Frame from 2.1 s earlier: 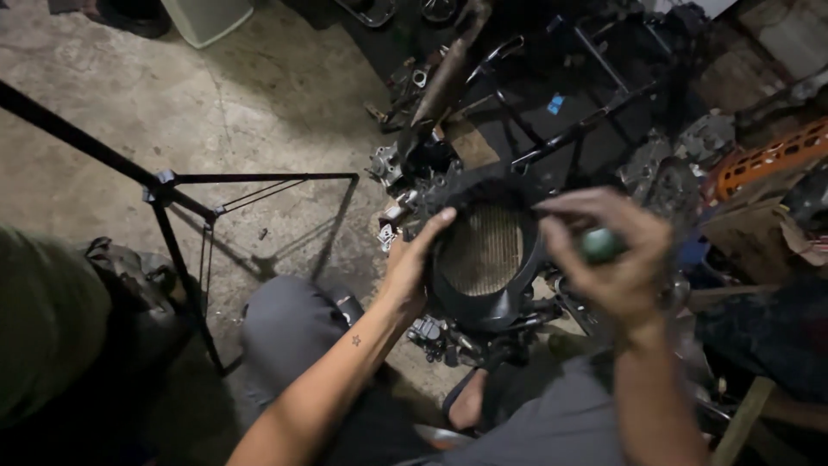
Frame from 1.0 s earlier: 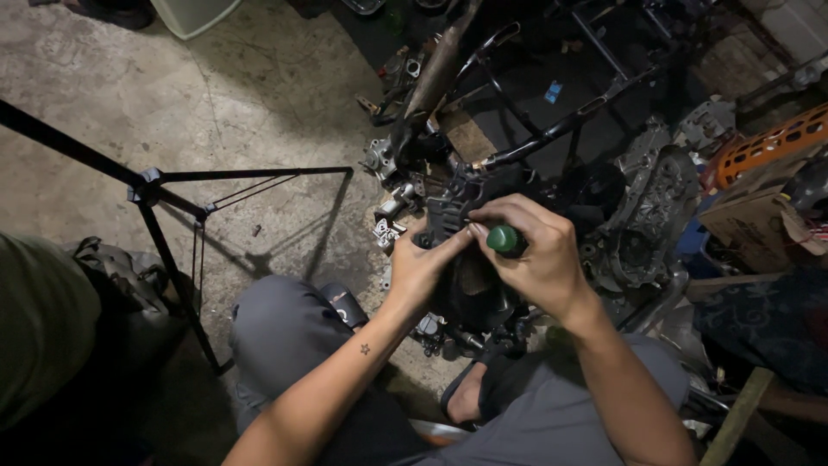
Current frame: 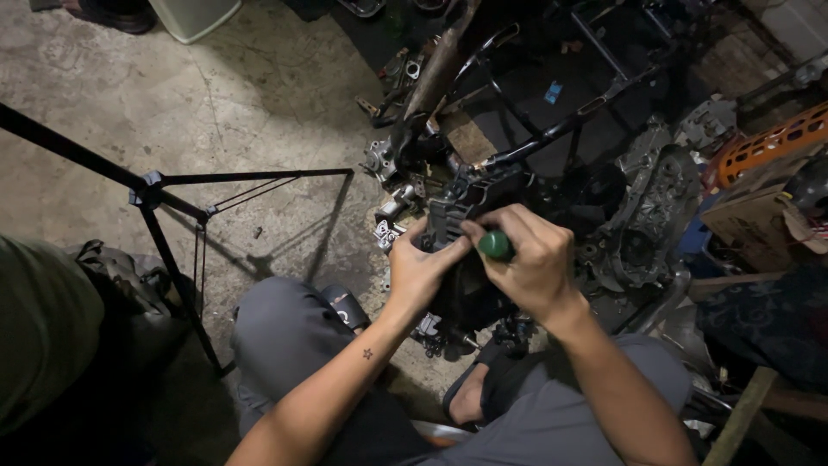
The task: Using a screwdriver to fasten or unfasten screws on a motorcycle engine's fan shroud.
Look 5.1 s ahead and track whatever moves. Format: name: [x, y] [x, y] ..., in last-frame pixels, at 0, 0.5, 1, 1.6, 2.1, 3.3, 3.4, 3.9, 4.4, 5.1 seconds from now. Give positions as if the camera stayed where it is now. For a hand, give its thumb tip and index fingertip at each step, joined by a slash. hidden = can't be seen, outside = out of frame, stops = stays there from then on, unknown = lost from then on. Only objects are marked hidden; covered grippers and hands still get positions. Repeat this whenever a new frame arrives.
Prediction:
black plastic fan shroud with radiator: [471, 251] [471, 253] [476, 253] [507, 271] [509, 275] [419, 231] stops
green-handled screwdriver: [494, 245] [500, 250] [524, 239] [641, 289] [613, 273] [513, 213] [508, 215] [508, 213] [515, 215] [515, 222]
left hand: [480, 233]/[458, 222] [484, 232]/[462, 222] [486, 235]/[463, 220] [493, 248]/[490, 239] [492, 252]/[489, 241] [415, 209]/[388, 197] [413, 211]/[381, 199] [417, 213]/[385, 202] [425, 213]/[394, 201] [425, 216]/[387, 198]
right hand: [474, 225]/[481, 226] [473, 230]/[479, 227] [496, 222]/[509, 222] [785, 339]/[719, 311] [705, 294]/[675, 290] [555, 226]/[574, 186] [542, 222]/[566, 193] [535, 225]/[563, 186] [543, 223]/[572, 188] [538, 243]/[554, 208]

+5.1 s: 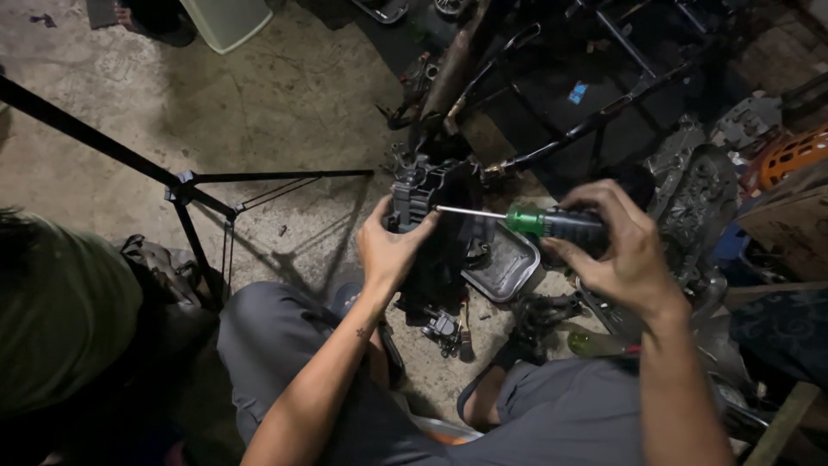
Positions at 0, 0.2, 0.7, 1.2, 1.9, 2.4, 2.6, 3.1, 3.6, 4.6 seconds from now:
black plastic fan shroud with radiator: [433, 230] [433, 233] [429, 233] [434, 233] [447, 230] [493, 269] [499, 276] [512, 285] [497, 290] [471, 284]
green-handled screwdriver: [525, 220] [532, 227] [519, 238] [507, 268] [519, 295] [618, 243] [600, 255] [623, 250] [597, 263] [554, 290]
left hand: [437, 214]/[401, 196] [440, 219]/[412, 203] [432, 222]/[402, 200] [429, 241]/[401, 214] [444, 247]/[417, 217] [468, 253]/[449, 222] [476, 258]/[457, 214] [485, 267]/[469, 232] [460, 249]/[456, 235] [455, 295]/[445, 286]
right hand: [548, 241]/[565, 206] [561, 232]/[572, 214] [536, 253]/[551, 232] [508, 282]/[509, 264] [533, 286]/[516, 279] [569, 264]/[592, 238] [552, 288]/[573, 261] [594, 259]/[596, 268] [559, 266]/[566, 275] [563, 318]/[572, 285]

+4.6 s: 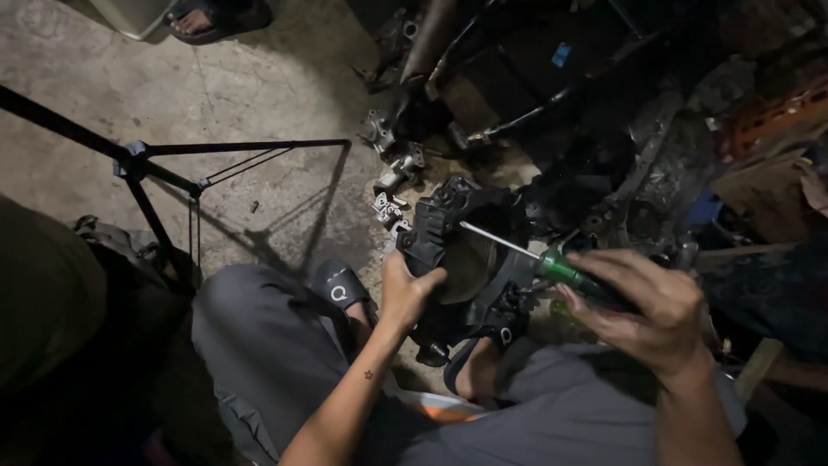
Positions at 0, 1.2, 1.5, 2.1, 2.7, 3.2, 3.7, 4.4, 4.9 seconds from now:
green-handled screwdriver: [552, 264] [538, 264] [537, 265] [538, 277] [550, 292] [553, 301] [544, 297] [542, 310] [547, 311]
left hand: [444, 271]/[434, 262] [445, 271]/[429, 255] [443, 272]/[422, 247] [445, 283]/[424, 247] [447, 285]/[422, 236] [448, 292]/[411, 231] [446, 287]/[410, 231] [442, 289]/[412, 229] [445, 291]/[412, 223]
right hand: [561, 293]/[572, 259] [559, 288]/[550, 265] [562, 288]/[548, 269] [556, 305]/[555, 279] [566, 314]/[552, 282] [573, 298]/[544, 290] [570, 323]/[553, 305] [553, 331]/[557, 303] [556, 343]/[565, 314]

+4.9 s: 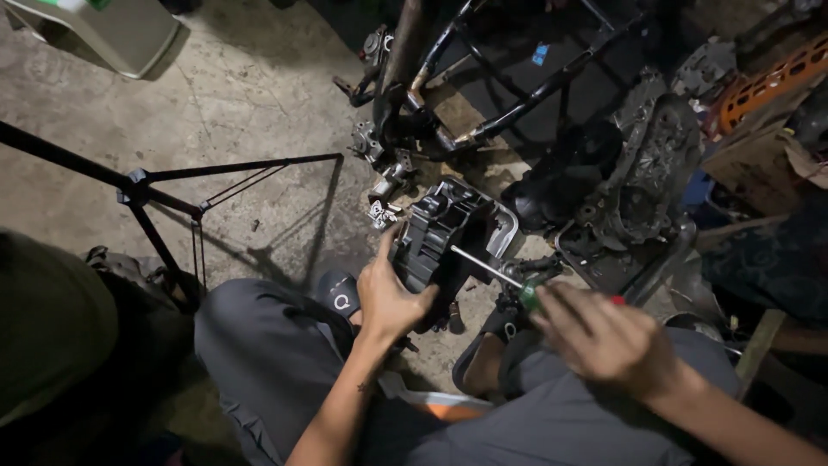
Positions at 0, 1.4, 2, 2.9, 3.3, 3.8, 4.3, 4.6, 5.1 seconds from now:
green-handled screwdriver: [528, 293] [530, 297] [537, 299] [532, 294] [533, 294] [534, 297] [530, 300] [542, 288] [645, 197]
left hand: [434, 284]/[397, 223] [437, 287]/[410, 232] [441, 292]/[416, 232] [438, 289]/[408, 231] [437, 288]/[408, 231] [438, 289]/[410, 231] [437, 290]/[406, 232] [426, 276]/[403, 235] [406, 274]/[394, 268]
right hand: [540, 322]/[544, 293] [542, 316]/[540, 293] [555, 329]/[542, 309] [546, 306]/[534, 280] [553, 314]/[542, 284] [555, 315]/[536, 286] [538, 323]/[531, 287] [556, 306]/[547, 269] [645, 232]/[672, 206]

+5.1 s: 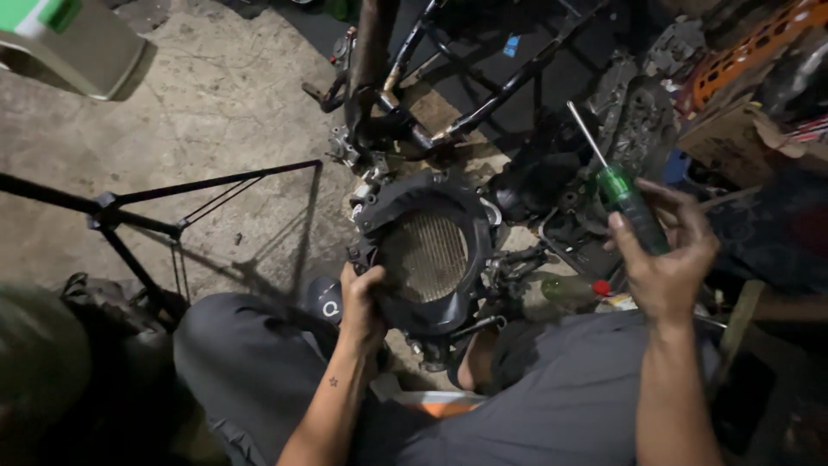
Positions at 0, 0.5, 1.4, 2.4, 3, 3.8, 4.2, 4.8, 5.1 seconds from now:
black plastic fan shroud with radiator: [424, 256] [435, 259] [454, 259] [447, 255] [384, 201] stops
green-handled screwdriver: [612, 179] [583, 218] [559, 228] [537, 201] [493, 234] [487, 236] [484, 256] [482, 264] [476, 258]
left hand: [386, 274]/[374, 269] [394, 282]/[390, 251] [412, 287]/[404, 250] [448, 260]/[427, 222] [381, 207]/[351, 184] [393, 213]/[360, 169] [394, 221]/[364, 169] stops
right hand: [614, 213]/[639, 186] [556, 223]/[561, 219] [525, 251]/[530, 229] [496, 237]/[497, 194] [504, 267]/[509, 234] [517, 260]/[500, 248] [507, 252]/[487, 259] [502, 259]/[480, 264] [483, 279]/[485, 257]

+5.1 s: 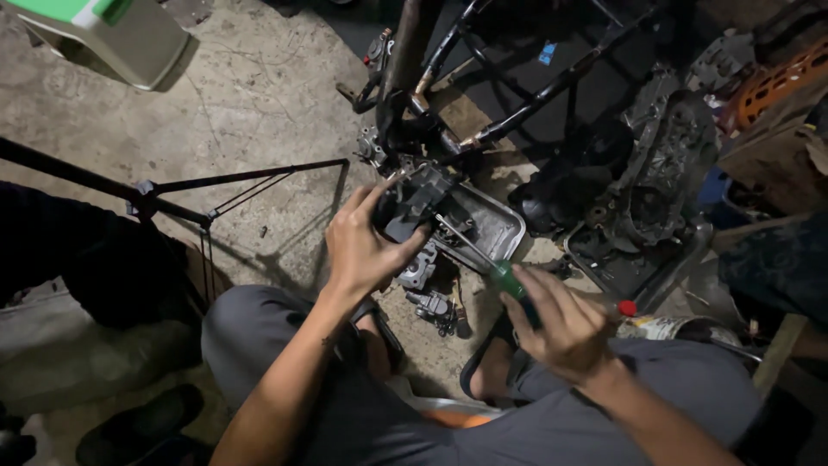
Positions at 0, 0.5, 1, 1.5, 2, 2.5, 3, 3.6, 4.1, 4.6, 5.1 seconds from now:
green-handled screwdriver: [503, 273] [507, 274] [500, 278] [502, 276] [506, 278] [503, 276] [507, 283] [508, 283] [506, 282] [503, 287] [505, 290]
right hand: [509, 294]/[513, 273] [512, 293]/[508, 276] [502, 294]/[499, 271] [503, 304]/[507, 286] [509, 295]/[515, 274] [514, 300]/[514, 266] [526, 284]/[506, 271] [521, 281]/[510, 266] [527, 270]/[511, 272] [518, 297]/[501, 273] [499, 314]/[507, 290]

